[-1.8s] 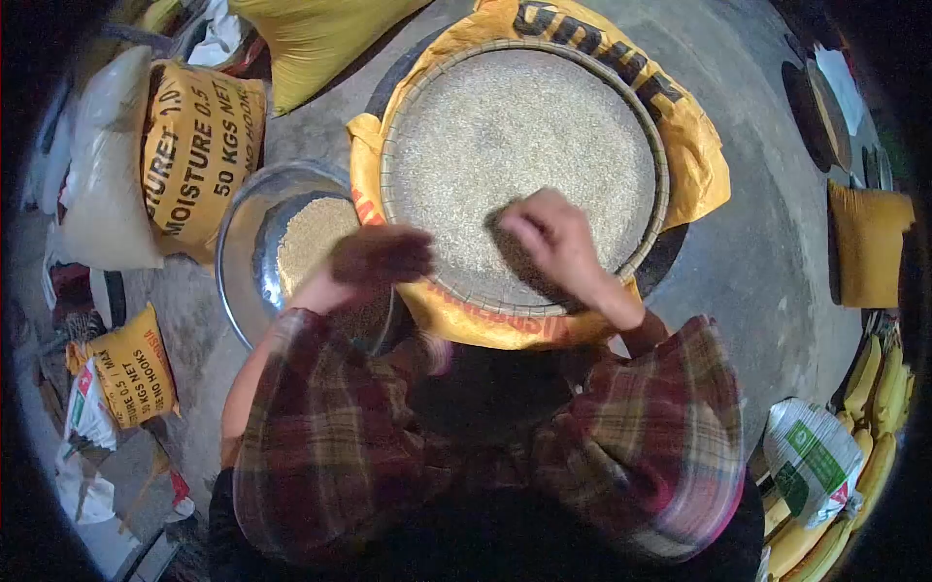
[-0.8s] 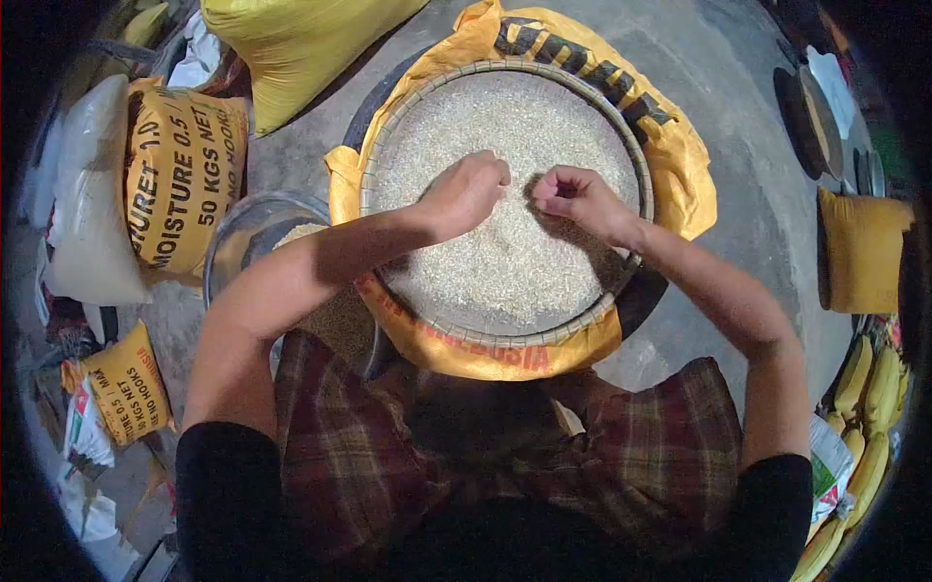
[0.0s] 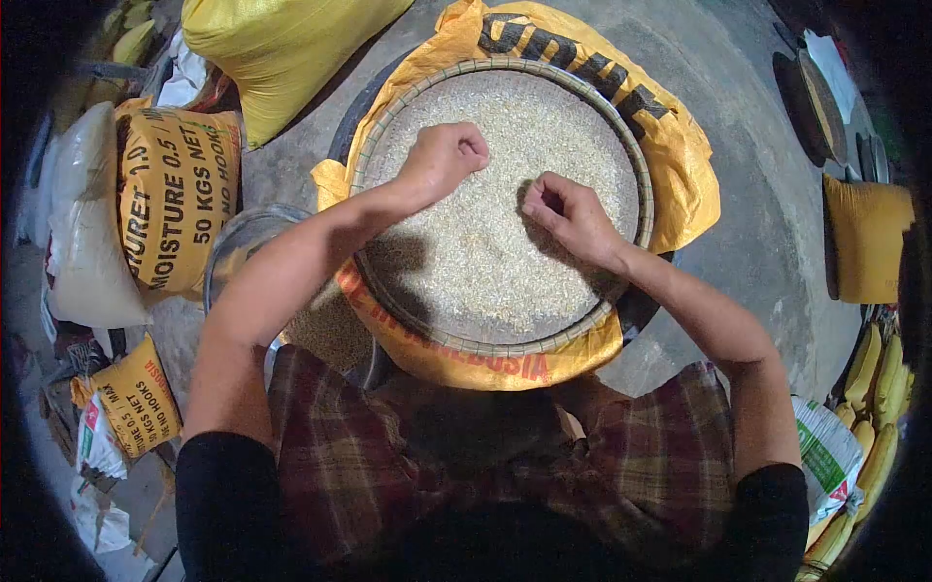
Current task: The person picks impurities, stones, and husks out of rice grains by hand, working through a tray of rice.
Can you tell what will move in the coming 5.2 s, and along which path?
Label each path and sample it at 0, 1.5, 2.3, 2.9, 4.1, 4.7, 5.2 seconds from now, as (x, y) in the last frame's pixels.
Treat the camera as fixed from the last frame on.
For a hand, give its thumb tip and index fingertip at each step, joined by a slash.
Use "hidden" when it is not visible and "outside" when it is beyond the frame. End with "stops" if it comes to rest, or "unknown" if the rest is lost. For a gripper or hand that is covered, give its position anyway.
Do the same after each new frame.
left hand: (486, 161)/(481, 157) (510, 209)/(499, 209) (402, 235)/(402, 258) (298, 301)/(300, 301) (381, 228)/(383, 218) (386, 186)/(392, 168) (354, 226)/(363, 212)
right hand: (528, 207)/(533, 204) (556, 172)/(562, 172) (612, 187)/(617, 174) (586, 139)/(585, 119) (481, 258)/(444, 239) (476, 102)/(491, 84) (454, 262)/(434, 246)

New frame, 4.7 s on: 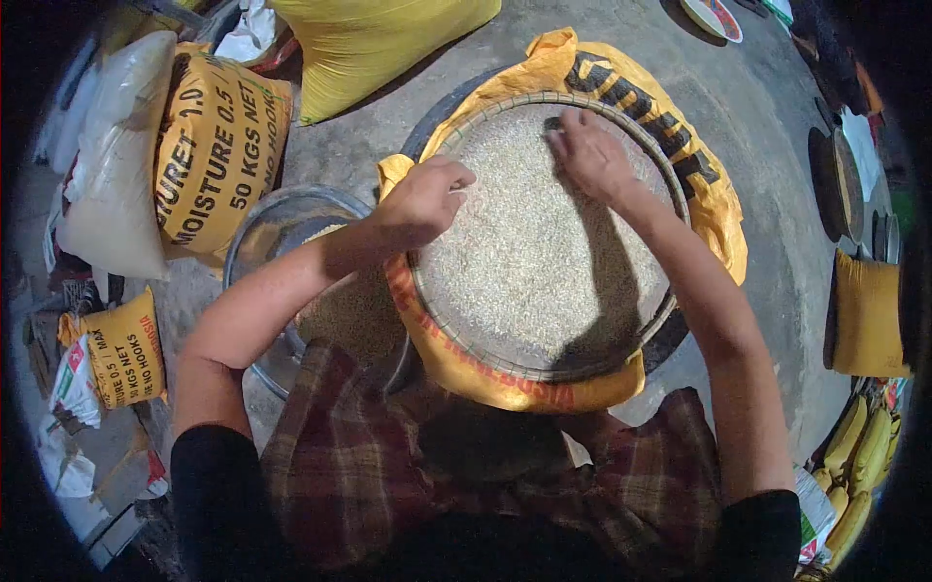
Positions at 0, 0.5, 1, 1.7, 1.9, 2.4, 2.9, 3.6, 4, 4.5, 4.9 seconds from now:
left hand: (460, 196)/(467, 179) (421, 229)/(431, 216) (504, 262)/(512, 251) (527, 171)/(518, 165) (524, 173)/(521, 169) (538, 204)/(534, 203) (511, 232)/(507, 227) (511, 233)/(504, 226) (498, 237)/(497, 231) (489, 220)/(486, 219) (502, 231)/(498, 218)
right hand: (555, 134)/(570, 120) (509, 283)/(492, 264) (563, 172)/(566, 166) (576, 173)/(573, 169) (547, 171)/(548, 166) (579, 198)/(588, 195) (558, 223)/(566, 221) (537, 216)/(536, 211) (566, 213)/(569, 212) (536, 257)/(536, 248) (521, 266)/(520, 254)

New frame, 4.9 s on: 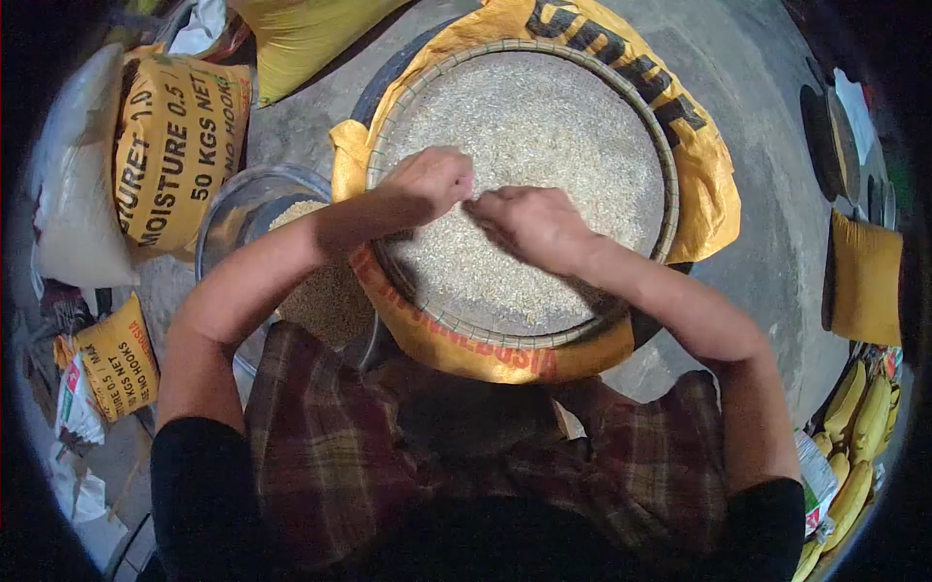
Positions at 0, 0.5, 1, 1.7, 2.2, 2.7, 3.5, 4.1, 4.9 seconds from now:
left hand: (467, 190)/(461, 177) (494, 231)/(475, 222) (518, 179)/(501, 173) (509, 178)/(495, 173) (515, 160)/(497, 155) (498, 175)/(489, 172) (497, 176)/(481, 172) (513, 216)/(499, 208) (459, 255)/(451, 247)
right hand: (487, 226)/(486, 212) (572, 212)/(579, 204) (552, 165)/(554, 162) (531, 177)/(532, 170) (548, 202)/(553, 194) (528, 176)/(530, 167) (544, 179)/(551, 169) (546, 197)/(557, 186) (520, 230)/(523, 216)

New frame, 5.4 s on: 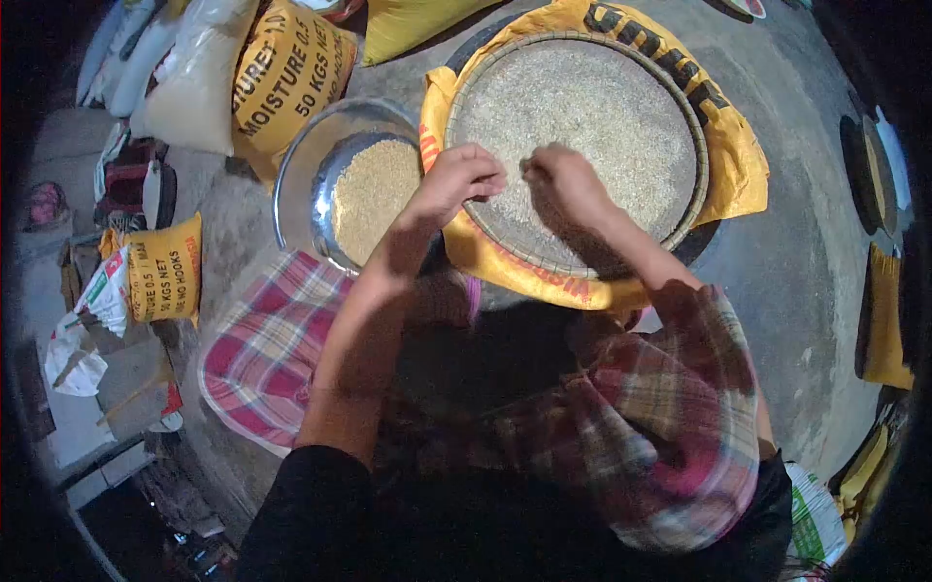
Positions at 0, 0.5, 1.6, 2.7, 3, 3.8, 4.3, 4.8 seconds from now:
left hand: (496, 163)/(496, 168) (501, 179)/(496, 182) (574, 239)/(563, 233) (631, 152)/(621, 153) (634, 158)/(628, 155) (624, 167)/(613, 160) (652, 184)/(642, 176) (615, 174)/(631, 183)
right hand: (531, 176)/(537, 170) (552, 240)/(549, 230) (649, 190)/(649, 192) (644, 171)/(646, 168) (653, 174)/(657, 170) (638, 166)/(642, 162) (670, 175)/(668, 173) (650, 181)/(650, 178)

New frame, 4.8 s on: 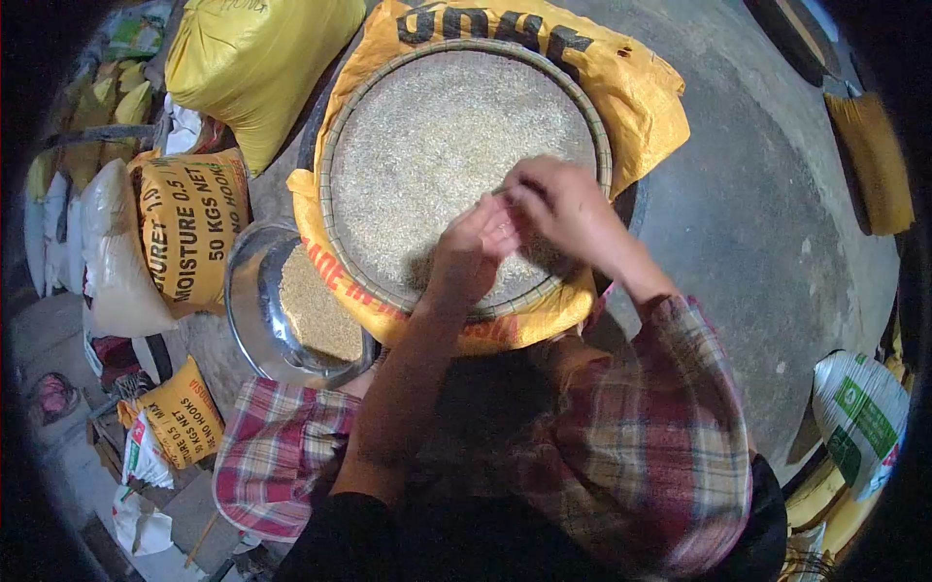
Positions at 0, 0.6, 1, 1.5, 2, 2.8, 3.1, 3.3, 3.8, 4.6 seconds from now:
round woven bamboo sieve tray of rice: (465, 178) (465, 178) (465, 178) (465, 178) (464, 175) (429, 186) (444, 184) (435, 186) (399, 163) (395, 186)
left hand: (487, 197)/(513, 194) (284, 266)/(297, 261) (351, 212)/(331, 197) (438, 163)/(419, 135) (328, 167)/(322, 161) (300, 202)/(295, 181) (298, 183)/(312, 177) (312, 205)/(321, 197) (277, 213)/(288, 193) (293, 208)/(306, 192)
right hand: (517, 193)/(518, 187) (468, 182)/(482, 157) (455, 154)/(455, 140) (535, 152)/(536, 143) (602, 151)/(607, 154) (585, 122)/(594, 121) (612, 100)/(618, 116) (605, 123)/(610, 132) (625, 100)/(626, 103) (625, 115)/(631, 119)

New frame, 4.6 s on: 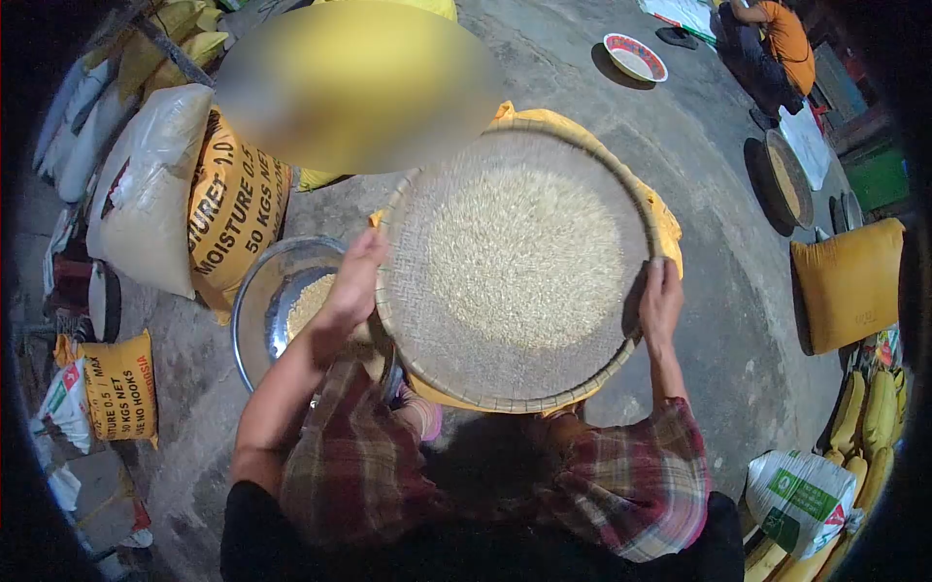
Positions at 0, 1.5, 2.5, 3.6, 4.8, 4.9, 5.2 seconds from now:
round woven bamboo sieve tray of rice: (517, 265) (512, 284) (523, 295) stops
left hand: (388, 242)/(398, 233) (412, 253)/(400, 245) (499, 291)/(498, 282) (454, 407)/(462, 396) (549, 291)/(545, 281) (560, 299)/(556, 290) (544, 283)/(541, 283)
right hand: (656, 260)/(656, 262) (585, 264)/(586, 260) (560, 289)/(559, 281) (641, 305)/(650, 296) (591, 289)/(594, 285) (569, 300)/(573, 293) (586, 307)/(590, 305)

